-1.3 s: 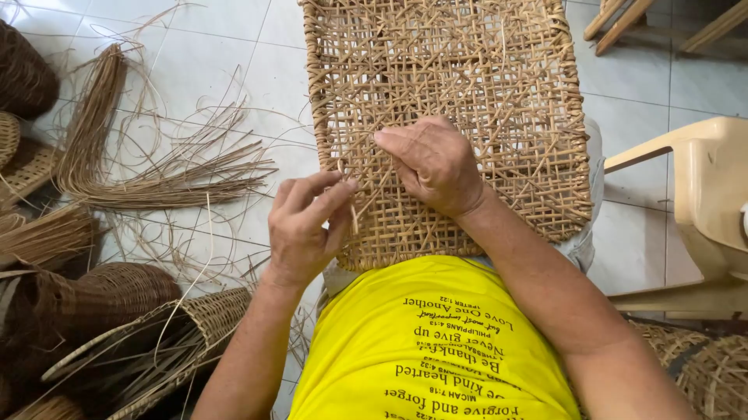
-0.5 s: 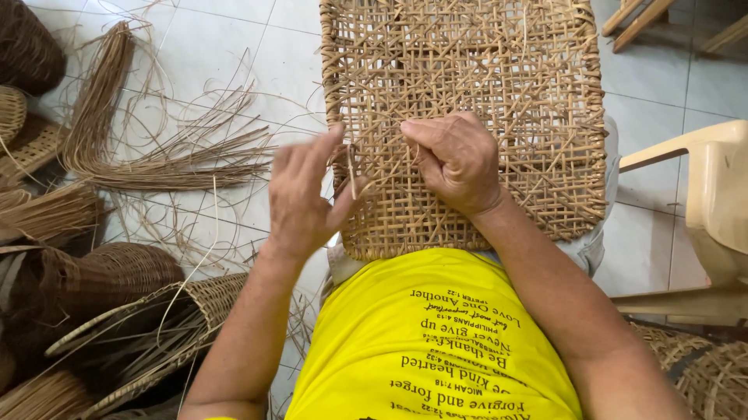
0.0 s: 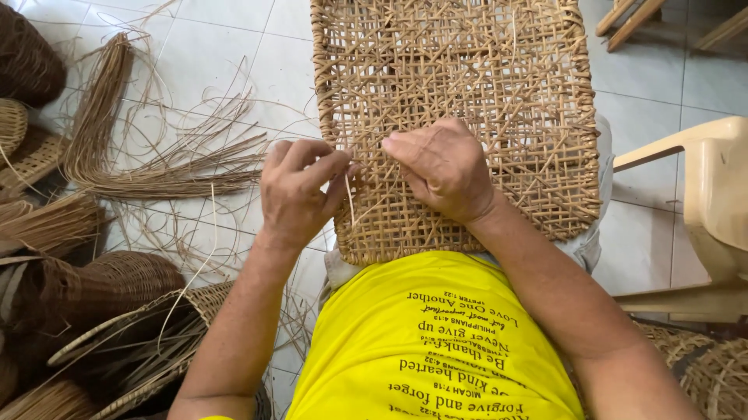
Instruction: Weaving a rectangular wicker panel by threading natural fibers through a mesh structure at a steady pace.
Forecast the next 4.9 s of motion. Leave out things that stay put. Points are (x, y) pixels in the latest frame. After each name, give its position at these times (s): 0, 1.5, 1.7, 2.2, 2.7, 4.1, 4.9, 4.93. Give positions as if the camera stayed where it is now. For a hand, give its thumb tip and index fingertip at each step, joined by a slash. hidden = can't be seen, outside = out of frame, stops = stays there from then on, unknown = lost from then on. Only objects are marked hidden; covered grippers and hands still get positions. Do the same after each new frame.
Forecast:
thin weaving fiber strand: (351, 196) (361, 146) (360, 159) (362, 161) (365, 144) (367, 137) (359, 147) (358, 149)
left hand: (348, 163)/(348, 157) (349, 168)/(350, 153) (351, 176)/(358, 162) (349, 193)/(358, 162) (348, 192)/(353, 161) (319, 159)/(318, 126) (328, 140)/(345, 124) (329, 140)/(344, 125)
right hand: (393, 155)/(383, 149) (387, 141)/(380, 143) (392, 137)/(385, 141) (392, 145)/(386, 148) (393, 140)/(391, 145) (382, 138)/(376, 144) (381, 132)/(373, 126) (379, 133)/(371, 128)

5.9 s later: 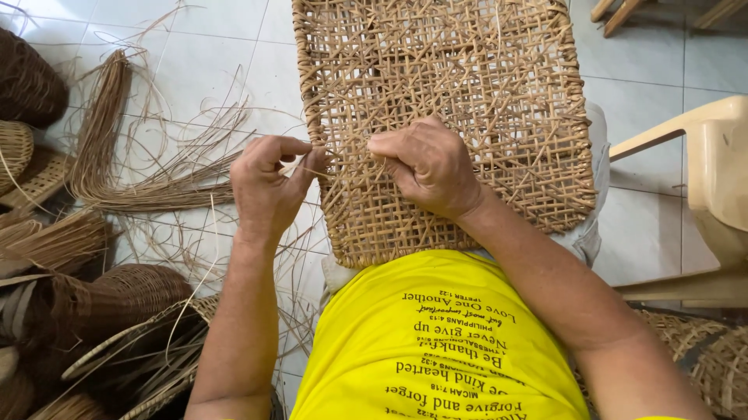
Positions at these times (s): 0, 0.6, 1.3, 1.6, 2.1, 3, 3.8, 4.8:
thin weaving fiber strand: (331, 173) (327, 148) (330, 155) (330, 157) (329, 164) (328, 213) (343, 163) (347, 207)
left hand: (323, 148)/(309, 149) (314, 138)/(307, 140) (315, 158)/(307, 159) (314, 158)/(307, 158) (327, 168)/(323, 167) (332, 182)/(334, 184) (339, 180)/(340, 177) (339, 188)/(340, 185)
right hand: (378, 153)/(368, 152) (388, 138)/(384, 133) (389, 142)/(381, 138) (389, 143)/(380, 140) (375, 158)/(366, 157) (357, 160)/(351, 159) (366, 142)/(360, 146) (345, 168)/(345, 164)

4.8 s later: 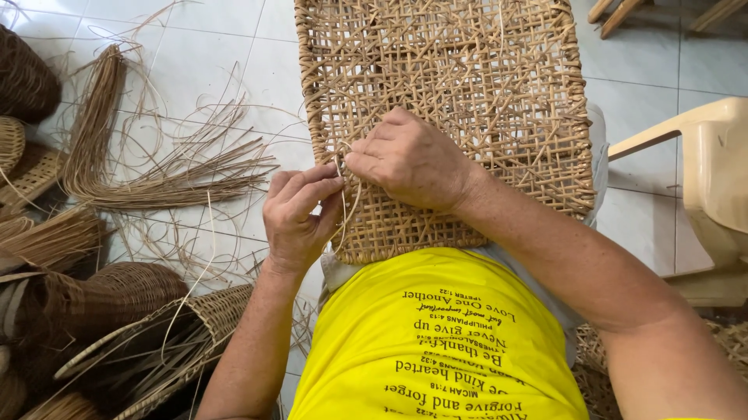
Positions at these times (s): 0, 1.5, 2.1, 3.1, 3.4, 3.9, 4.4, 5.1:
rectangular woven wicker panel: (443, 110) (445, 117) (447, 119) (447, 124) stops
thin weaving fiber strand: (347, 204) (338, 150) (334, 147) (345, 143) (343, 143) (338, 143) (344, 141) (329, 142)
left hand: (339, 185)/(341, 181) (328, 156)/(326, 148) (323, 159)/(329, 152) (323, 147)/(313, 155) (318, 151)/(312, 153) (319, 156)/(316, 154) (304, 152)/(302, 161) (300, 150)/(298, 149)
right hand: (346, 165)/(346, 160) (367, 134)/(365, 139) (364, 137)/(359, 143) (365, 139)/(366, 138) (361, 139)/(362, 140) (358, 142)/(363, 140) (362, 139)/(366, 140) (348, 144)/(351, 147)

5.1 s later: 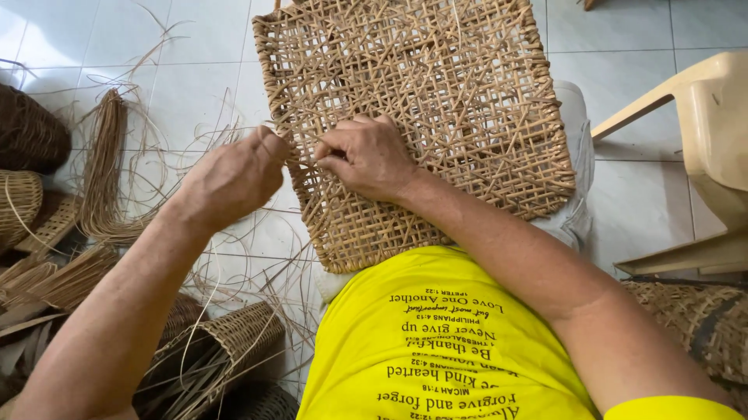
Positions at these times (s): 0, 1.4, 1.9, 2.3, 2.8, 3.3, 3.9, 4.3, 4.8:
thin weaving fiber strand: (302, 157) (307, 157) (321, 164) (316, 160) (287, 156) (204, 140) (180, 96) (233, 212) (261, 209)
left hand: (275, 169)/(275, 167) (337, 175)/(338, 165) (272, 148)/(262, 141) (282, 151)/(279, 148) (240, 138)/(242, 141) (35, 102)/(40, 116) (7, 15)/(27, 2) (278, 143)/(281, 146) (266, 135)/(275, 141)
right hand: (319, 157)/(322, 160) (323, 163)/(313, 156) (309, 167)/(313, 159) (307, 162)/(308, 150) (315, 162)/(309, 151) (317, 165)/(310, 145) (314, 162)/(315, 164) (352, 151)/(334, 159) (338, 168)/(323, 171)

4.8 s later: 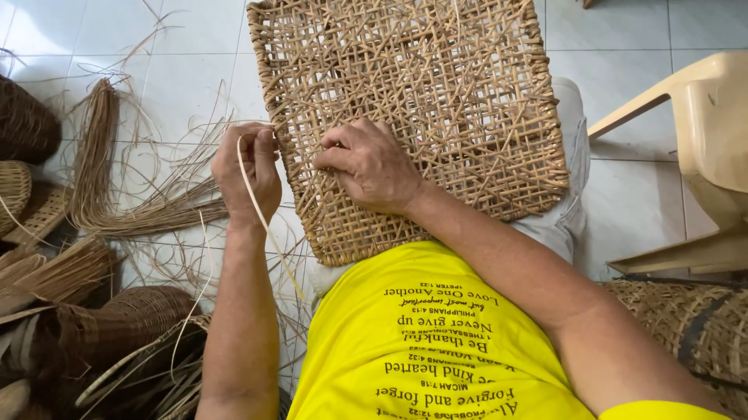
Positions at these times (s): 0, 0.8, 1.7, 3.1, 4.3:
thin weaving fiber strand: (255, 204) (139, 190) (250, 162) (174, 87) (267, 140)
left hand: (260, 128)/(269, 134) (255, 129)/(263, 141) (288, 150)/(289, 142) (248, 236)/(248, 217) (267, 126)/(274, 133)
right hand: (333, 163)/(318, 166) (340, 161)/(316, 159) (379, 128)/(349, 126) (490, 98)/(537, 45) (480, 80)/(531, 18)

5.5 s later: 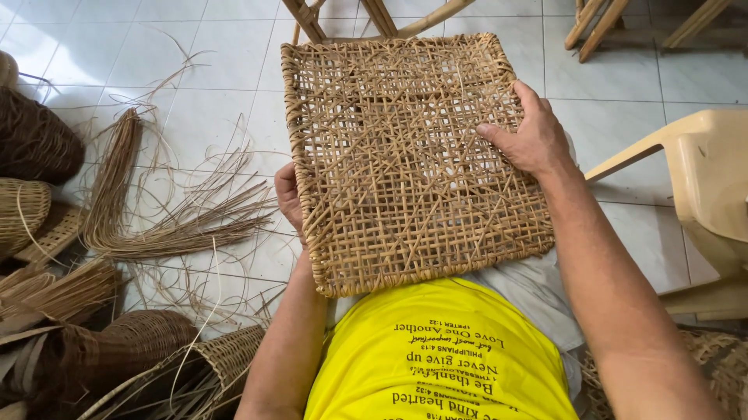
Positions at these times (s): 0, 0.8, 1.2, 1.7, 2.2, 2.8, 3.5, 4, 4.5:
rectangular woven wicker panel: (414, 160) (415, 159) (416, 157) (414, 151) (493, 93) (403, 166) (376, 173) stops
thin weaving fiber strand: hidden hidden hidden hidden hidden hidden (543, 237) (547, 321) (389, 282)
left hand: (305, 173)/(300, 158) (280, 194)/(295, 164) (302, 163)/(305, 170) (292, 165)/(306, 180) (386, 271)/(380, 216) (424, 276)/(426, 256) (421, 241)/(391, 186) (455, 272)/(449, 270) (400, 232)/(395, 232)
right hand: (481, 127)/(520, 82) (483, 126)/(520, 81) (486, 127)/(523, 78) (488, 99)/(538, 60) outside (486, 179)/(474, 153) (455, 207)/(433, 209) (446, 227)/(437, 241) (446, 229)/(427, 237)

